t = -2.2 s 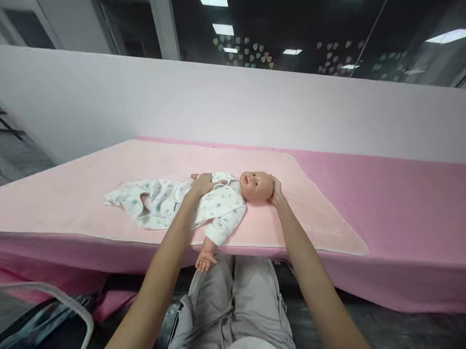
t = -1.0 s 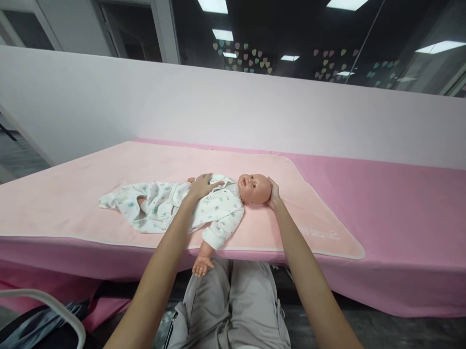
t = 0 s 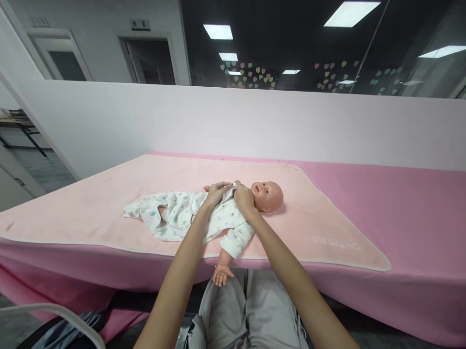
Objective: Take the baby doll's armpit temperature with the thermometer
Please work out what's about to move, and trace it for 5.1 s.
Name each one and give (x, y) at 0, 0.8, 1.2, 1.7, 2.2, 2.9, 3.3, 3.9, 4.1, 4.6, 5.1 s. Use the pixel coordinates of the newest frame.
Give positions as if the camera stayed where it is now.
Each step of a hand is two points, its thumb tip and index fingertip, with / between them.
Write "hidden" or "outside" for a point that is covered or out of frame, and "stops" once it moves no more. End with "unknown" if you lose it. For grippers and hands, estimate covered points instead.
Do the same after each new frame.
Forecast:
glass thermometer with blue end: hidden (243, 180) (252, 197) (272, 226) stops
left hand: (233, 186)/(233, 186) (230, 185)/(232, 180) (228, 184)/(234, 184) (241, 200)/(244, 199) (237, 193)/(239, 193) (238, 193)/(240, 193) (238, 195)/(240, 197) (239, 197)/(241, 196) (239, 196)/(242, 196) (238, 197)/(241, 195) (238, 198)/(237, 196)
right hand: (239, 190)/(235, 186) (263, 174)/(263, 174) (273, 193)/(272, 195) (282, 234)/(279, 235) (239, 199)/(234, 189) (240, 197)/(235, 196) (240, 196)/(235, 198) (242, 197)/(237, 196) stops

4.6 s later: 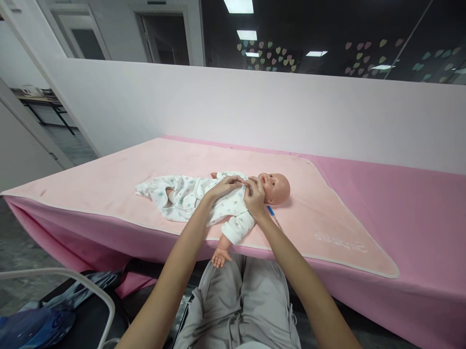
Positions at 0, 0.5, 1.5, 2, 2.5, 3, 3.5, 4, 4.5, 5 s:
left hand: (243, 186)/(246, 184) (243, 186)/(242, 185) (239, 174)/(240, 179) (239, 175)/(240, 180) (229, 182)/(231, 183) (228, 195)/(230, 190) (226, 194)/(228, 190) (215, 191)/(218, 190) (211, 205)/(217, 195) (211, 201)/(216, 197)
right hand: (250, 185)/(243, 183) (249, 187)/(242, 184) (233, 194)/(230, 193) (232, 192)/(230, 195) (233, 192)/(231, 194) (234, 193)/(232, 195) (231, 194)/(231, 194) (231, 194)/(223, 192) (216, 198)/(216, 199) (217, 196)/(217, 198)

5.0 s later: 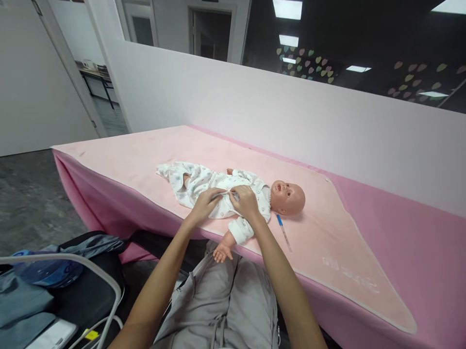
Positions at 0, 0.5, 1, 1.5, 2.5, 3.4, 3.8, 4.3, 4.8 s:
glass thermometer with blue end: (283, 231) (283, 231) (283, 231) (283, 231) (283, 231) (283, 231) (284, 232) (292, 234) (295, 238)
right hand: (230, 193)/(229, 195) (230, 193)/(229, 195) (227, 195)/(229, 195) (230, 194)/(231, 198) (230, 193)/(231, 196) (282, 233)/(279, 230) (292, 243)/(288, 244) (303, 246)/(304, 240) (307, 231)/(301, 232)

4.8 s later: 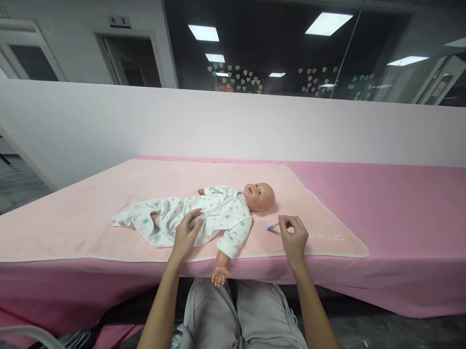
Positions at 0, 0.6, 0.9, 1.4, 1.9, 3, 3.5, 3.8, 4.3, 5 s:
glass thermometer with blue end: (276, 228) (315, 190) (307, 200) (266, 217) (264, 216) (267, 225) stops
left hand: (203, 219)/(201, 210) (202, 219)/(203, 214) (202, 219)/(204, 213) (200, 200)/(205, 195) (234, 198)/(234, 200) (230, 198)/(234, 198) (230, 198)/(232, 199) (228, 198)/(231, 200) (222, 193)/(223, 192) (217, 207)/(220, 203)
right hand: (282, 218)/(279, 221) (300, 183)/(290, 195) (276, 188)/(272, 206) (265, 209)/(268, 223) (268, 221)/(259, 219) (234, 201)/(227, 194) (233, 201)/(226, 195) (233, 201)/(226, 195) (234, 200)/(227, 193) (233, 203)/(224, 198)

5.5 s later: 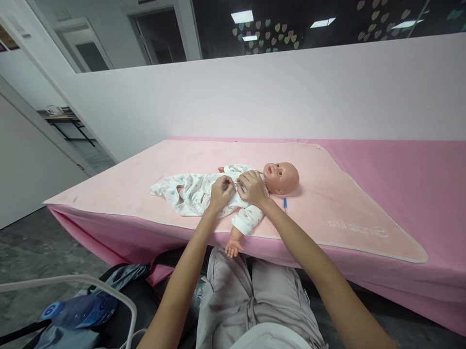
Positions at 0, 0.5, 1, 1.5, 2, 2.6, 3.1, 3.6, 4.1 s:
left hand: (231, 185)/(233, 185) (232, 185)/(233, 185) (233, 186)/(236, 179) (236, 186)/(237, 183) (235, 187)/(230, 183) (215, 190)/(220, 190) (220, 192)/(223, 190) (222, 188)/(219, 192) (227, 171)/(228, 173)
right hand: (239, 184)/(237, 184) (238, 183)/(236, 185) (239, 182)/(237, 183) (239, 182)/(237, 184) (240, 182)/(238, 184) (240, 182)/(239, 185) (240, 181)/(239, 184) (242, 183)/(241, 185) (283, 217)/(284, 219)

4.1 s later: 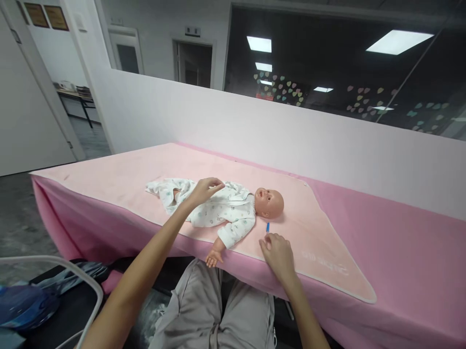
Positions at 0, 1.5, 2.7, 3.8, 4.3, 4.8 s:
left hand: (226, 187)/(226, 188) (236, 183)/(232, 186) (236, 185)/(232, 189) (235, 185)/(231, 187) (241, 193)/(240, 195) (233, 181)/(234, 187)
right hand: (264, 238)/(265, 241) (237, 205)/(239, 205) (283, 192)/(269, 194) (281, 192)/(267, 193) (264, 188)/(261, 193) (240, 187)/(238, 192)

